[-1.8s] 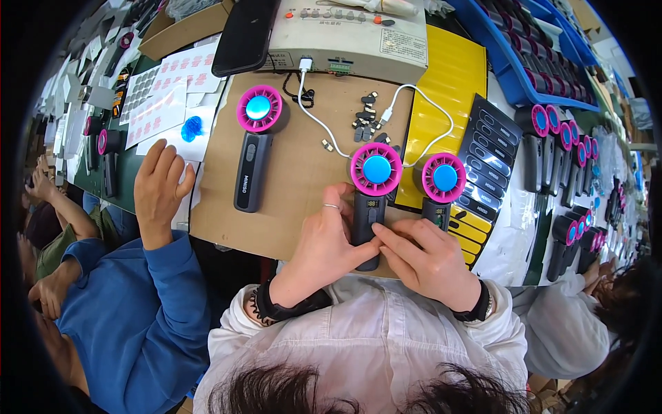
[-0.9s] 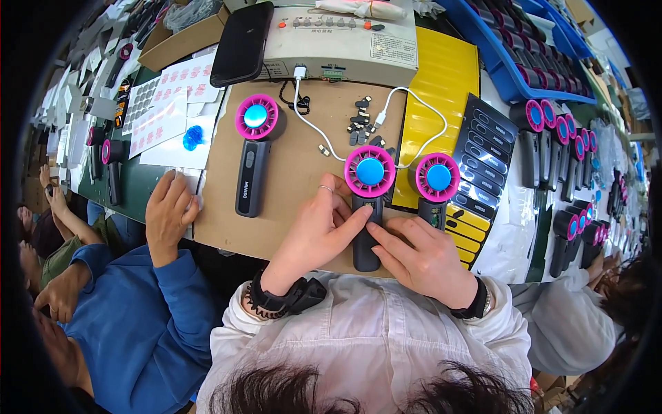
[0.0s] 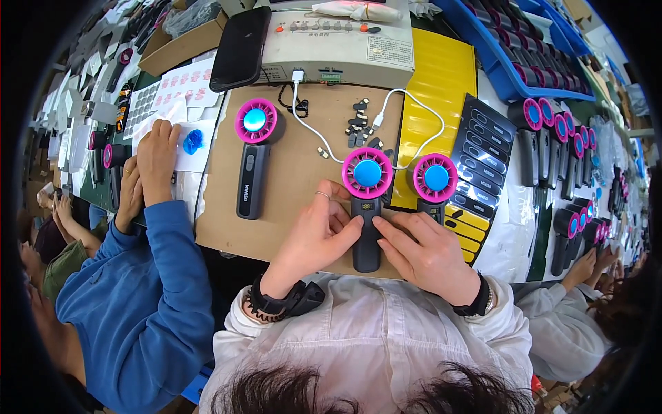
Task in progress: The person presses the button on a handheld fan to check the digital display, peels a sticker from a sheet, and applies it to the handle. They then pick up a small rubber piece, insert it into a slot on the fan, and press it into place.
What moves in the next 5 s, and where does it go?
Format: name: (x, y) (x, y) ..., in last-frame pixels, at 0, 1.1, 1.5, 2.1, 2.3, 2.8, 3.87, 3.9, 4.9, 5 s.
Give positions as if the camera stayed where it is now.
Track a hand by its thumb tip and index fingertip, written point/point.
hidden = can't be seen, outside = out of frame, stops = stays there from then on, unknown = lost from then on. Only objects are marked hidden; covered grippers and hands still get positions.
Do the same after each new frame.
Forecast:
black and yellow sticker sheet: (479, 178) (479, 178) (475, 194) (526, 215) (524, 208) (500, 214) (483, 212) (483, 212) (482, 201) (478, 192)
black MINISO sticker strip: hidden (466, 204) (466, 204) (507, 223) (502, 223) (489, 223) (495, 215) (495, 215) (532, 230) (532, 231)
left hand: (359, 223)/(344, 200) (441, 272)/(453, 258) (423, 262)/(433, 251) (466, 245)/(479, 223) (485, 236)/(489, 223) (479, 237)/(483, 232) (476, 239)/(478, 233) (476, 239)/(477, 233) (480, 233)/(480, 201) (473, 221)/(469, 174)
right hand: (389, 243)/(383, 221) (490, 206)/(513, 176) (484, 207)/(503, 177) (530, 227)/(546, 199) (528, 229)/(545, 205) (491, 239)/(497, 228) (500, 223)/(501, 220) (500, 223)/(500, 220) (557, 227)/(547, 223) (556, 227)/(545, 223)

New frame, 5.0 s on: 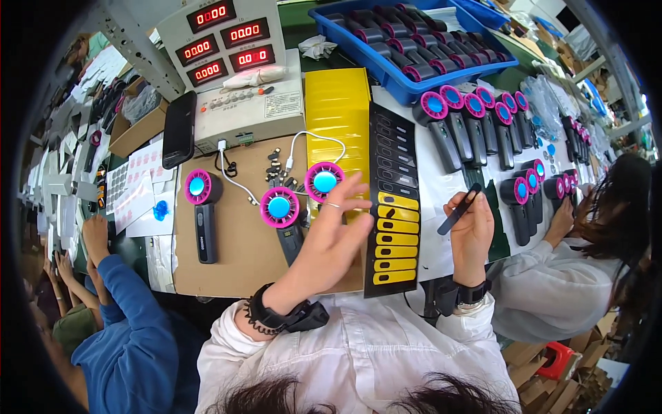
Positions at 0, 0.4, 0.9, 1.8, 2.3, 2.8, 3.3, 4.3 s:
black handheld fan with pink head: (287, 229) (287, 229) (287, 229) (287, 229) (287, 229) (287, 229) (283, 229) (239, 192)
black MINISO sticker strip: (459, 210) (443, 218) (428, 223) (339, 285) (310, 293) (310, 254) (295, 233) (405, 205)
left hand: (369, 219)/(362, 181) (263, 194)/(319, 155) (263, 263)/(277, 203) (299, 298)/(303, 288) (293, 291)/(292, 286) (271, 257)/(265, 235) (280, 235)/(287, 227) (237, 201)/(299, 185)
right hand: (485, 197)/(471, 197) (469, 200)/(452, 207) (446, 197)/(430, 210) (339, 278)/(340, 272) (324, 299)/(323, 290) (317, 264)/(316, 256) (302, 225)/(294, 226) (438, 198)/(409, 192)

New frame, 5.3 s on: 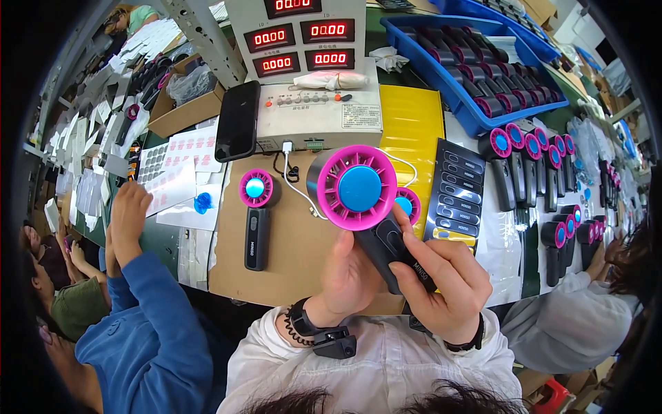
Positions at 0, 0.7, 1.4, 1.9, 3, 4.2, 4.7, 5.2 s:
black handheld fan with pink head: (374, 223) (378, 222) (381, 223) (384, 221) (355, 204) (353, 204) (345, 202) (343, 200)
black MINISO sticker strip: (401, 252) (399, 249) (400, 249) (402, 250) (375, 228) (368, 226) (361, 224) (358, 224)
left hand: (336, 229)/(388, 201) (340, 228)/(393, 202) (340, 229)/(393, 202) (346, 229)/(396, 204) (353, 209)/(364, 178) (377, 226)/(365, 179) (370, 219)/(360, 178) (367, 218)/(362, 177)

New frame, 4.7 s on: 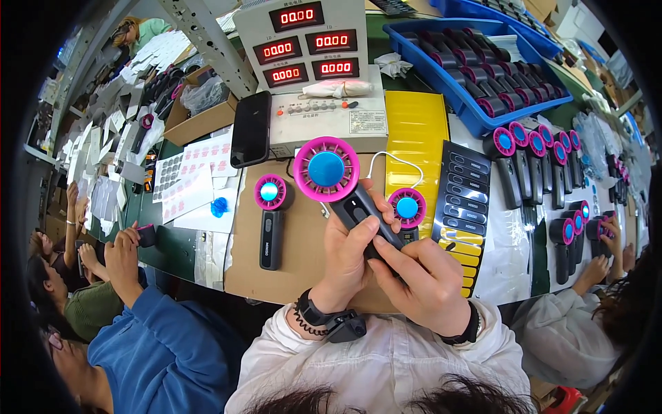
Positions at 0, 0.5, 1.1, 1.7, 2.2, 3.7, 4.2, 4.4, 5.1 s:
black handheld fan with pink head: (349, 201) (347, 199) (346, 199) (349, 199) (336, 202) (325, 213) (326, 212) (326, 210) (358, 193)
black MINISO sticker strip: (366, 223) (364, 223) (361, 222) (364, 222) (363, 224) (356, 234) (357, 232) (356, 231) (371, 225)
left hand: (374, 218)/(365, 181) (372, 217)/(367, 179) (360, 210)/(366, 183) (370, 217)/(367, 182) (334, 218)/(349, 177) (343, 256)/(335, 180) (341, 259)/(334, 179) (339, 257)/(335, 181) (342, 226)/(375, 175)

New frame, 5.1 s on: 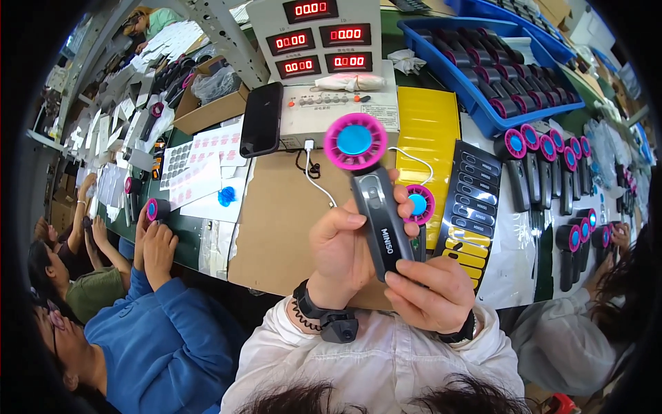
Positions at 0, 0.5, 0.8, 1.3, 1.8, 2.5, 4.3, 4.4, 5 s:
black handheld fan with pink head: (369, 186) (396, 205) (402, 208) (409, 214) (410, 217) (411, 219) (383, 205) (382, 206) (383, 201)
black MINISO sticker strip: (381, 219) (389, 242) (393, 246) (398, 255) (399, 256) (400, 256) (376, 242) (376, 242) (381, 232)
left hand: (352, 218)/(387, 169) (373, 245)/(427, 196) (383, 264)/(430, 198) (388, 270)/(428, 206) (393, 272)/(429, 215) (394, 271)/(425, 217) (385, 222)/(401, 213) (382, 219)/(401, 212) (371, 191)/(405, 205)
right hand: (391, 287)/(392, 279) (428, 284)/(426, 279) (432, 277)/(441, 268) (411, 301)/(422, 277) (399, 288)/(414, 278) (411, 269)/(419, 274) (444, 282)/(451, 257) (444, 280)/(450, 256) (393, 255)/(421, 192)

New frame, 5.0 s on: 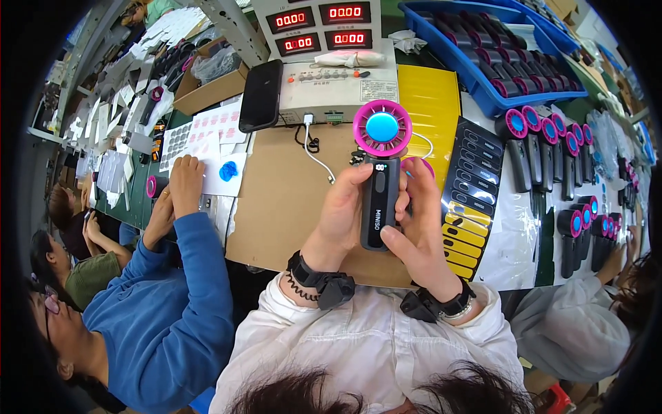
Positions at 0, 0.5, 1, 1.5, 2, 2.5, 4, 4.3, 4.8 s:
black handheld fan with pink head: (381, 171) (383, 175) (394, 183) (392, 189) (393, 192) (324, 184) (273, 174) stops
black MINISO sticker strip: (379, 202) (379, 205) (386, 216) (384, 223) (386, 229) (321, 213) (271, 195) stops
black handheld fan with pink head and open button slot: (424, 174) (424, 174) (424, 174) (424, 174) (424, 174) (424, 174) (418, 202) (411, 203) (414, 210)
left hand: (368, 160)/(402, 176) (365, 162)/(403, 175) (388, 194)/(392, 153) (382, 198)/(380, 157) (387, 201)/(388, 164) (317, 178)/(330, 173) (341, 205)/(337, 190) (321, 188)/(315, 181) (330, 190)/(322, 177)
right hand: (390, 226)/(419, 163) (372, 229)/(407, 160) (400, 203)/(428, 143) (400, 195)/(428, 142) (397, 200)/(428, 146) (423, 200)/(439, 149) (414, 237)/(450, 182) (411, 237)/(447, 182) (412, 243)/(449, 187)

